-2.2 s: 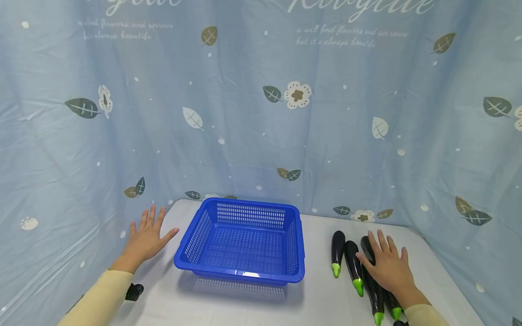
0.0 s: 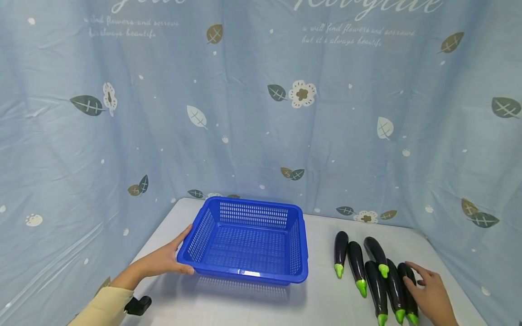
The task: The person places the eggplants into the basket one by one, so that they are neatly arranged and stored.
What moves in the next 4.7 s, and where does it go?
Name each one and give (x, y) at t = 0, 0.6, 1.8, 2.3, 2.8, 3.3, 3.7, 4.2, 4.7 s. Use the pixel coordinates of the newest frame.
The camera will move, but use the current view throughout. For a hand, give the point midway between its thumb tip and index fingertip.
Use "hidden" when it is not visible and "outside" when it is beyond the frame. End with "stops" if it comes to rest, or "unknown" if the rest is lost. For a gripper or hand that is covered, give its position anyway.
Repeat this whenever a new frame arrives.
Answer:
blue plastic basket: (246, 242) (246, 241) (246, 240) (251, 243) (256, 244) (259, 246) (261, 246) stops
dark purple eggplant with green stem: (409, 292) (409, 292) (409, 286) (407, 283) (404, 280) (400, 276) (396, 273) (389, 263) (377, 255)
left hand: (187, 250) (187, 249) (189, 248) (193, 250) (197, 252) (201, 253) (203, 254) stops
right hand: (410, 276) (407, 277) (411, 274) (410, 270) (407, 266) (403, 261) (399, 257) (390, 249) (377, 242)

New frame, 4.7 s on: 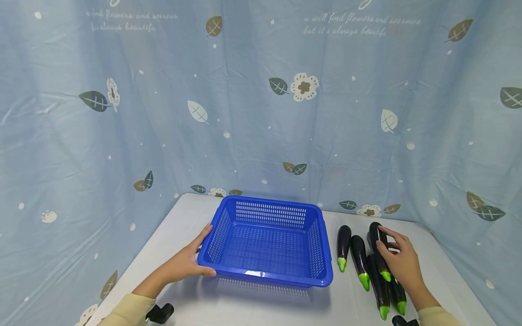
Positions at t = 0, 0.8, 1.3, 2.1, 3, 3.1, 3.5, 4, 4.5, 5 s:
dark purple eggplant with green stem: (380, 250) (366, 243) (357, 240) (339, 233) (327, 226) (324, 224) (319, 219) (315, 215) (304, 214) (294, 213)
right hand: (380, 236) (367, 229) (356, 226) (338, 219) (324, 213) (321, 211) (315, 206) (311, 202) (300, 201) (291, 202)

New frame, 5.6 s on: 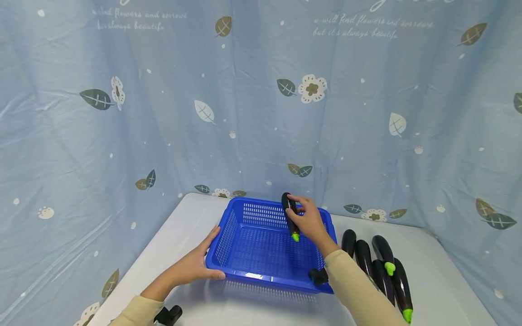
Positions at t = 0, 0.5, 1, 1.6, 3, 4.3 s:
dark purple eggplant with green stem: (290, 216) (284, 216) (279, 218) (271, 222) (254, 228) (248, 234)
right hand: (286, 204) (279, 205) (273, 207) (264, 211) (246, 220) (240, 229)

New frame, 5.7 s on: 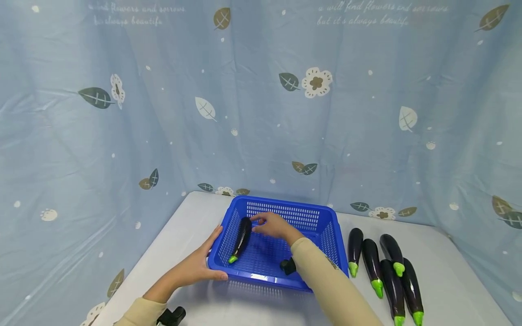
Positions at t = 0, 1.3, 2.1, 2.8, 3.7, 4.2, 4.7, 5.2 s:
blue plastic basket: (279, 245) (279, 248) (281, 251) (283, 254) (285, 257) stops
left hand: (220, 251) (220, 252) (221, 255) (221, 258) (222, 261) stops
right hand: (249, 228) (284, 219) (313, 213) (338, 216) (371, 227) (390, 235) (408, 249) (407, 264)

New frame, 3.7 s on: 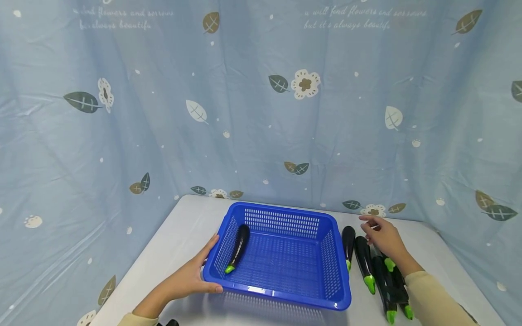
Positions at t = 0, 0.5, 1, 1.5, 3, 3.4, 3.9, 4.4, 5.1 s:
dark purple eggplant with green stem: (402, 288) (402, 288) (402, 288) (402, 288) (411, 285) (408, 276) (399, 266) (386, 260) (373, 257)
right hand: (362, 224) (380, 232) (398, 245) (398, 259) (409, 264) (409, 256) (403, 248) (388, 243) (375, 239)

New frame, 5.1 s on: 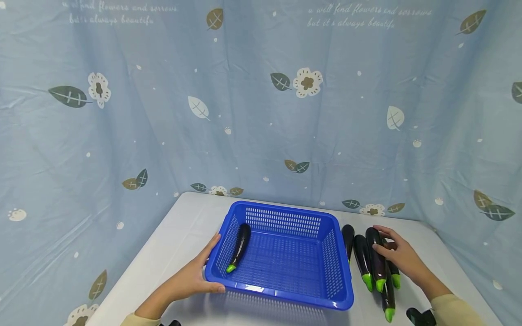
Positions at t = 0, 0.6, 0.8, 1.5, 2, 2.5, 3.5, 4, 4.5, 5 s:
dark purple eggplant with green stem: (376, 258) (367, 251) (364, 250) (357, 244) (347, 240) (336, 237) (316, 232) (302, 232) (290, 236) (281, 243)
right hand: (375, 237) (366, 231) (363, 229) (353, 224) (344, 219) (332, 217) (312, 212) (297, 212) (286, 217) (276, 224)

